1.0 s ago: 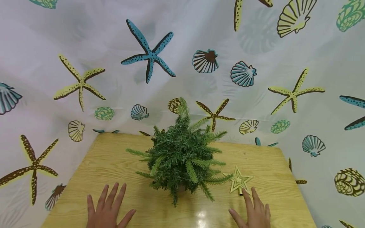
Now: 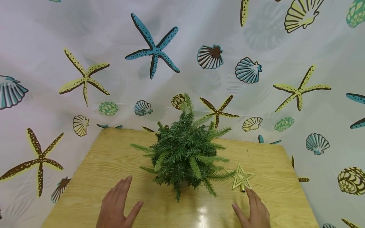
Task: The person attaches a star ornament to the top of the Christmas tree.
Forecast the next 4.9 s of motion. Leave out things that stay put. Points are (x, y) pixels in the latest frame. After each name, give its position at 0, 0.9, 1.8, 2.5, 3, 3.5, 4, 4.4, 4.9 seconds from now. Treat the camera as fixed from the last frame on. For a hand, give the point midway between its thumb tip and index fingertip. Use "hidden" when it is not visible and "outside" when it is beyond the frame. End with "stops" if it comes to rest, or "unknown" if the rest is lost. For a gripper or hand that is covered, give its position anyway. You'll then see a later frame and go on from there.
left hand: (133, 180) (140, 176) (145, 172) (152, 157) (163, 148) (173, 142) (177, 135) (180, 132) (185, 131)
right hand: (224, 186) (227, 186) (229, 187) (232, 182) (234, 182) (235, 178) (233, 178) stops

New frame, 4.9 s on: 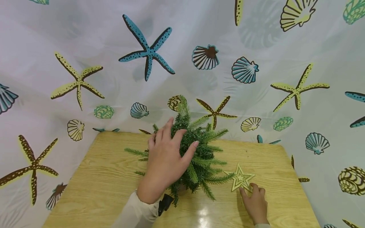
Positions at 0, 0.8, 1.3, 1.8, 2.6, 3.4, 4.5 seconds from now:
gold star tree topper: (241, 178) (240, 178) (239, 178) (238, 181) (242, 175) (250, 157) (266, 139)
right hand: (230, 178) (229, 179) (227, 180) (227, 181) (230, 177) (236, 161) (250, 146)

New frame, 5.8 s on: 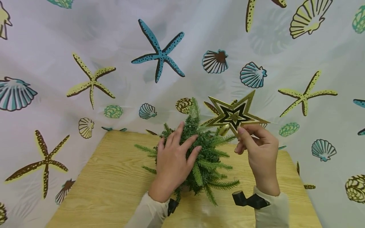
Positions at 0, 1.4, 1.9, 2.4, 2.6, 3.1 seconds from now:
gold star tree topper: (234, 116) (208, 119) (205, 123) stops
right hand: (224, 128) (201, 128) stops

